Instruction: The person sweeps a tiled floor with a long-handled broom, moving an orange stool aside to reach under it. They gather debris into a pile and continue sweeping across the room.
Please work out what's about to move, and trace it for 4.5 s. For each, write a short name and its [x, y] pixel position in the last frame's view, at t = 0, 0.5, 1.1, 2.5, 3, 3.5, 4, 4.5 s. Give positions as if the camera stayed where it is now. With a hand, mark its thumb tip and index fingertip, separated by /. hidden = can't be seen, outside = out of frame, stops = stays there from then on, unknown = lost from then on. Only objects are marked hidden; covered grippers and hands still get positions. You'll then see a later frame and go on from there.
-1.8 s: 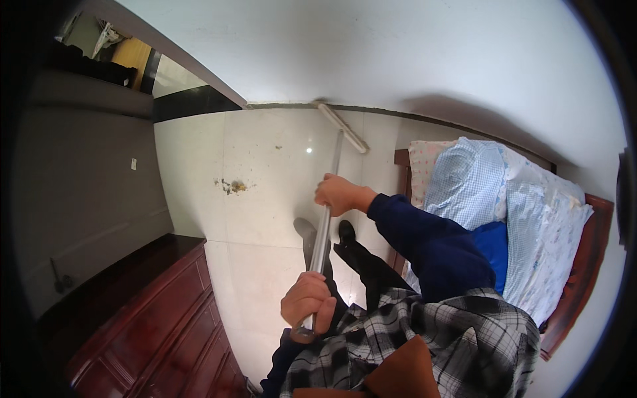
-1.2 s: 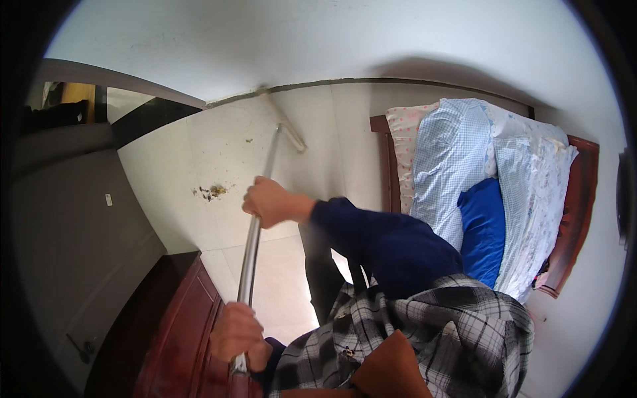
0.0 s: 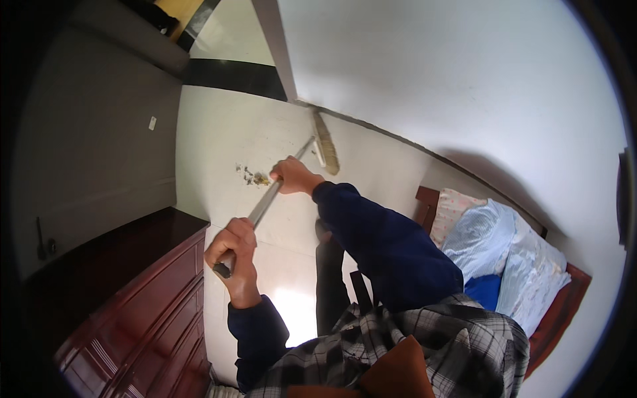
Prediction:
long-handled broom with metal handle and pale bristles: [272, 192] [256, 195] [267, 249] [197, 266] [170, 217] [187, 137] [164, 124] [164, 99]
left hand: [247, 229]/[236, 251] [215, 239]/[215, 261] [276, 245]/[283, 261] [226, 226]/[225, 232] [212, 178]/[210, 189] [236, 117]/[232, 120] [196, 130]/[191, 139] [193, 100]/[189, 108]
right hand: [281, 185]/[281, 183] [269, 194]/[271, 191] [283, 248]/[258, 246] [189, 250]/[188, 239] [166, 243]/[159, 227] [179, 126]/[173, 110] [137, 122]/[140, 101] [141, 104]/[139, 92]

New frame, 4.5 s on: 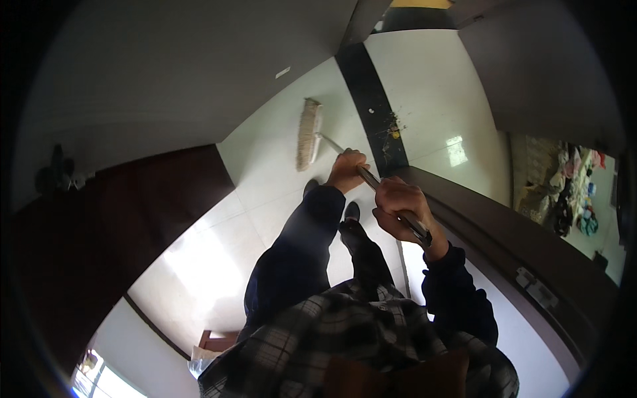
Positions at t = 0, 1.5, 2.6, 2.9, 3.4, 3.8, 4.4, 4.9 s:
long-handled broom with metal handle and pale bristles: [362, 172] [450, 87] [480, 108] [491, 122] [456, 124] [487, 98] [479, 79] [423, 67]
left hand: [361, 170]/[352, 170] [428, 96]/[422, 92] [459, 119]/[456, 113] [481, 129]/[484, 131] [490, 113]/[479, 105] [520, 100]/[511, 86] [515, 65]/[502, 56] [422, 18]/[416, 26]
right hand: [373, 221]/[388, 220] [484, 96]/[491, 106] [500, 105]/[504, 114] [506, 103]/[511, 112] [425, 111]/[430, 118] [459, 83]/[461, 90] [449, 79]/[457, 83] [382, 158]/[387, 160]

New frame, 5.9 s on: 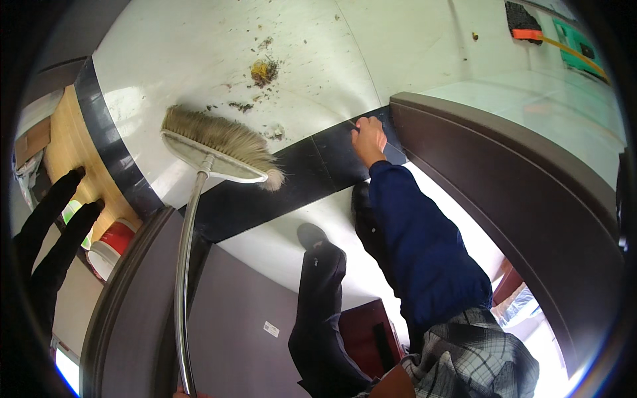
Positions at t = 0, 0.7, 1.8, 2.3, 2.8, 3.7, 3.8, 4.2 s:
long-handled broom with metal handle and pale bristles: [186, 239] [183, 262] [182, 351] [184, 265] [191, 240] [186, 263] [187, 260] [193, 250]
small tangled clump of yellow string: [261, 72] [261, 72] [261, 72] [261, 72] [276, 81] [296, 37] [286, 65] hidden
left hand: outside outside [191, 383]/[204, 377] outside/[199, 388] outside outside outside outside
right hand: [351, 131]/[358, 125] [336, 206]/[331, 209] unknown

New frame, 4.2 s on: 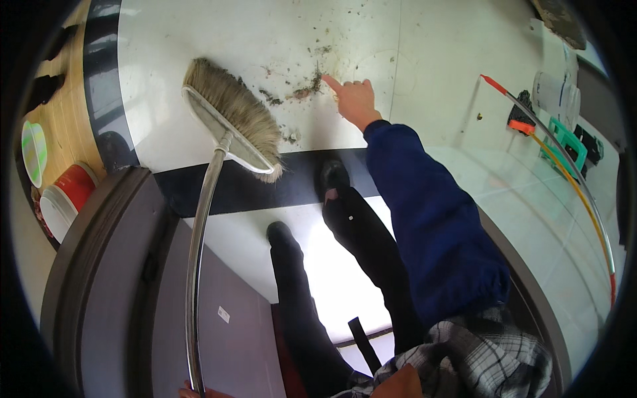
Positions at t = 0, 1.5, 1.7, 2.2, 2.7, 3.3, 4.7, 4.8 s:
long-handled broom with metal handle and pale bristles: [197, 234] [202, 353] [164, 397] hidden hidden hidden hidden hidden
small tangled clump of yellow string: hidden [575, 116] [598, 121] hidden hidden hidden hidden hidden
left hand: outside [191, 375]/[191, 346] [159, 378]/[166, 348] unknown
right hand: [344, 95]/[326, 77] [590, 135]/[586, 127] [612, 145]/[608, 136] unknown

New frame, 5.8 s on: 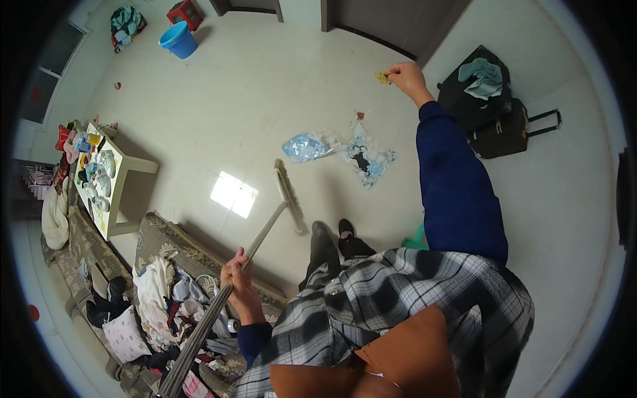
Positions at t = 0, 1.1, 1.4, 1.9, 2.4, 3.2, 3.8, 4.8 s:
long-handled broom with metal handle and pale bristles: [244, 264] [267, 249] [298, 305] [340, 372] outside outside outside outside
small tangled clump of yellow string: [383, 77] [352, 137] [352, 137] hidden hidden hidden hidden hidden
left hand: [231, 262]/[240, 270] [259, 257]/[270, 258] [289, 299]/[296, 294] [320, 365]/[324, 358] outside outside outside outside
right hand: [391, 75]/[387, 72] [371, 99]/[367, 96] [357, 102]/[361, 101] [295, 222]/[298, 218] [294, 357]/[283, 364] outside outside outside

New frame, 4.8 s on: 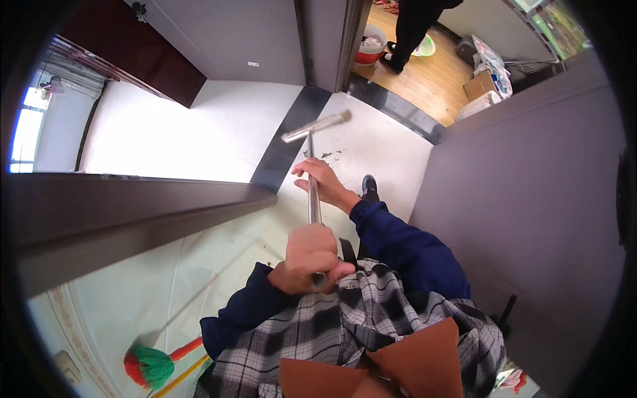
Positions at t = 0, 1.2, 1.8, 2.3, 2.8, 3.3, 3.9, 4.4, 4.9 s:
long-handled broom with metal handle and pale bristles: [315, 199] [351, 85] [338, 83] [311, 110] [290, 122] [265, 134] [266, 143] [334, 102] [317, 76]
left hand: [355, 262]/[326, 261] [393, 78]/[384, 79] [377, 70]/[360, 73] [330, 96]/[327, 103] [316, 106]/[310, 115] [301, 120]/[290, 129] [300, 135]/[290, 146] [378, 84]/[365, 90] [368, 49]/[345, 55]
right hand: [298, 183]/[299, 177] [335, 99]/[334, 99] [320, 101]/[324, 107] [303, 126]/[303, 126] [283, 139]/[286, 140] [259, 149]/[261, 151] [264, 160]/[267, 161] [323, 123]/[322, 122] [307, 100]/[307, 99]

